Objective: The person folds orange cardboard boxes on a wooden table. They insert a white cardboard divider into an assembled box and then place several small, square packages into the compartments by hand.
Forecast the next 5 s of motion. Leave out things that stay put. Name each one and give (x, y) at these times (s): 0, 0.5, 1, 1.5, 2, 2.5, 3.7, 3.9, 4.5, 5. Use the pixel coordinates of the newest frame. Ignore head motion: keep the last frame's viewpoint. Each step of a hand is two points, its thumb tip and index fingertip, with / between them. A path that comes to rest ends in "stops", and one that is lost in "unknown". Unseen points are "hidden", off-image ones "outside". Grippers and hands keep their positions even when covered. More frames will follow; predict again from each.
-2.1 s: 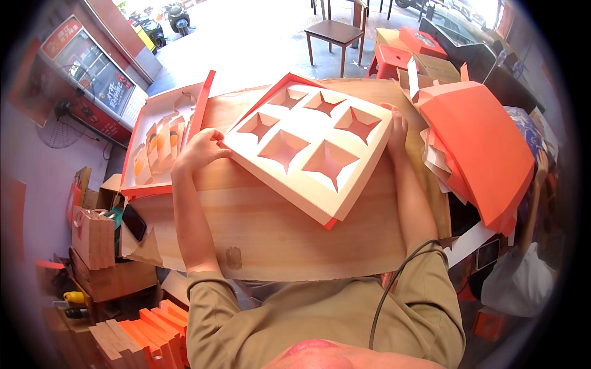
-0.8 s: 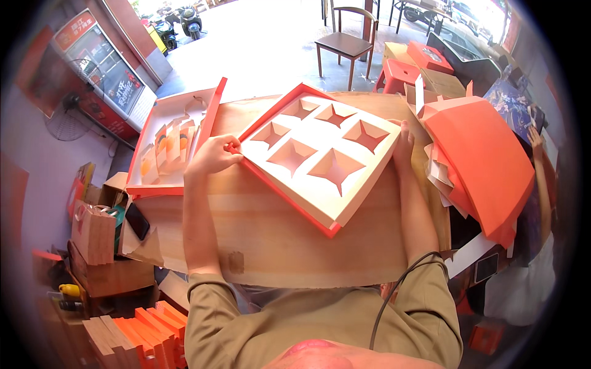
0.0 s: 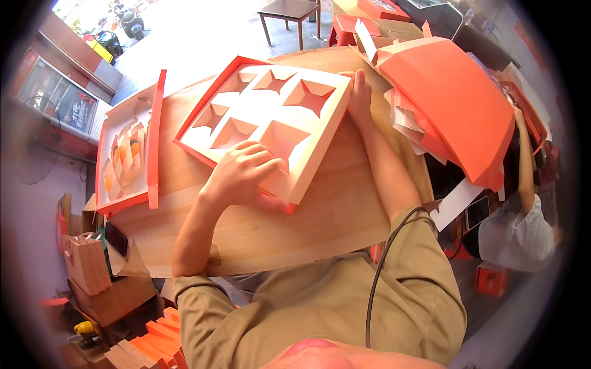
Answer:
white six-slot cardboard divider: (265, 115) (267, 117) (265, 118) (260, 116) (252, 116) (247, 119) (249, 118) (249, 116) (257, 102) (255, 102)
orange cardboard box base: (262, 125) (261, 124) (260, 124) (257, 123) (254, 122) (251, 124) (252, 124) (251, 122) (261, 107) (267, 105)
left hand: (285, 201)/(281, 167) (286, 198)/(279, 170) (265, 187)/(290, 160) (265, 186)/(288, 166) (260, 167)/(269, 138) (267, 180)/(261, 136) (226, 161)/(207, 130) (221, 163)/(201, 128) (247, 158)/(232, 139) (202, 137)/(202, 125)
right hand: (359, 71)/(337, 78) (346, 70)/(332, 77) (340, 94)/(331, 73) (341, 95)/(328, 84) (336, 96)/(322, 91) (332, 94)/(321, 82) (284, 127)/(284, 105) (279, 136)/(278, 119) (276, 179)/(259, 144) (310, 140)/(293, 139)

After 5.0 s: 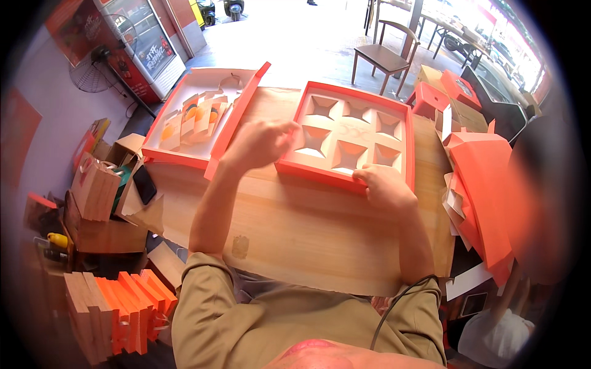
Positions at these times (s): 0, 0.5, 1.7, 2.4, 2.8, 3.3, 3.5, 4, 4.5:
small orange moon-print carton: (195, 121) (197, 118) (361, 149) (347, 152) (332, 162) (331, 164) (334, 168) (334, 173) (333, 173)
left hand: (286, 140)/(291, 129) (194, 125)/(187, 122) (336, 179)/(345, 173) (333, 168)/(325, 119) (325, 156)/(329, 127) (322, 160)/(322, 133) (326, 163)/(319, 136) (310, 151)/(318, 145) (311, 149)/(317, 146)
right hand: (373, 186)/(359, 179) (349, 198)/(351, 178) (364, 153)/(355, 122) (363, 158)/(346, 136) (345, 159)/(336, 142) (345, 156)/(345, 135) (346, 157)/(344, 138) (344, 162)/(351, 132) (348, 165)/(345, 135)

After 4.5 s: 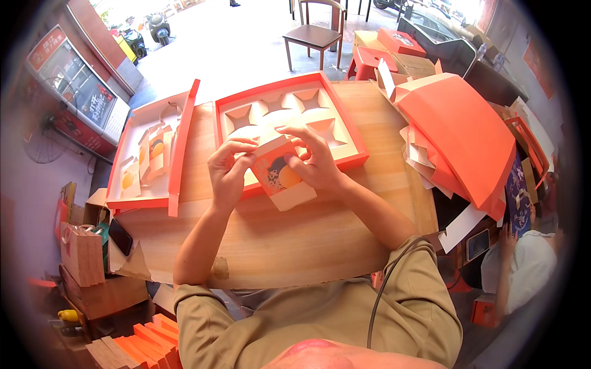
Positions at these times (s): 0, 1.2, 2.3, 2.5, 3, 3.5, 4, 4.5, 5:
small orange moon-print carton: (278, 170) (284, 166) (293, 153) (284, 150) (269, 158) (274, 165) (274, 167) (277, 157) (277, 158)
left hand: (250, 154)/(254, 150) (259, 150)/(269, 133) (269, 177)/(270, 138) (274, 168)/(262, 136) (257, 154)/(250, 129) (246, 144)/(252, 141) (253, 153)/(259, 148) (280, 192)/(267, 135) (278, 186)/(267, 138)
right hand: (292, 157)/(278, 129) (283, 149)/(278, 127) (294, 126)/(285, 128) (299, 123)/(282, 132) (279, 162)/(280, 127) (283, 167)/(283, 122) (283, 168)/(276, 125) (286, 154)/(282, 125) (285, 154)/(283, 122)

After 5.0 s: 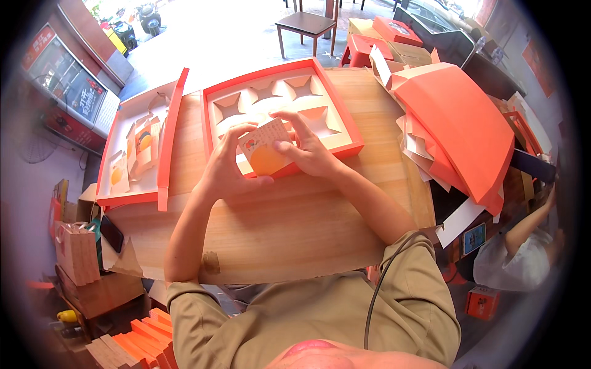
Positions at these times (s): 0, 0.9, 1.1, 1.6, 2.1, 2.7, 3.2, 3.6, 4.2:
white six-slot cardboard divider: (274, 111) (274, 111) (274, 111) (274, 111) (274, 111) (272, 114) (273, 124) stops
orange cardboard box base: (277, 116) (277, 116) (277, 116) (277, 116) (277, 116) (276, 121) (275, 131) stops
small orange moon-print carton: (267, 148) (270, 128) (270, 134) (262, 134) (277, 135) (202, 119) (235, 152) (238, 153) (240, 156)
left hand: (268, 178)/(256, 127) (266, 159)/(271, 146) (270, 164)/(261, 127) (271, 161)/(240, 115) (254, 164)/(248, 117) (212, 147)/(189, 101) (232, 172)/(230, 128) (234, 174)/(244, 130) (236, 175)/(248, 133)
right hand: (275, 144)/(273, 110) (277, 143)/(278, 103) (277, 144)/(279, 103) (273, 151)/(273, 106) (296, 118)/(274, 115) (270, 170)/(263, 164) (279, 194)/(271, 178) (281, 157)/(282, 129) (283, 158)/(280, 133)

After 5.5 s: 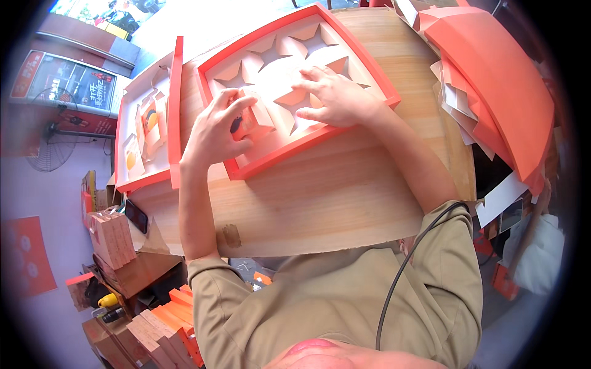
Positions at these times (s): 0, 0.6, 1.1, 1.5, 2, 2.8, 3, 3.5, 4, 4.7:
small orange moon-print carton: (248, 120) (248, 121) (246, 125) (245, 126) (239, 131) (233, 135) stops
left hand: (244, 138)/(252, 101) (247, 136)/(263, 101) (255, 134)/(263, 104) (262, 134)/(267, 104) (264, 134)/(269, 102) (269, 131)/(274, 101) (269, 131)/(274, 101) (269, 131)/(274, 101) (271, 133)/(272, 99) (274, 121)/(253, 85)

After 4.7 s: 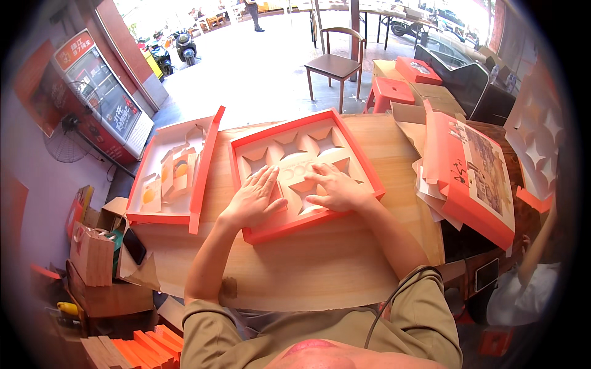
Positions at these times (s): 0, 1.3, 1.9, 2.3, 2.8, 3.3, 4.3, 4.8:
small orange moon-print carton: (176, 174) (176, 174) (176, 174) (176, 174) (176, 174) (177, 170) (183, 134) (322, 149)
left hand: (286, 200)/(274, 168) (291, 205)/(278, 170) (285, 209)/(274, 172) (285, 208)/(276, 172) (241, 176)/(232, 152) (186, 180)/(172, 181) (186, 154)/(180, 146) (306, 201)/(307, 178)

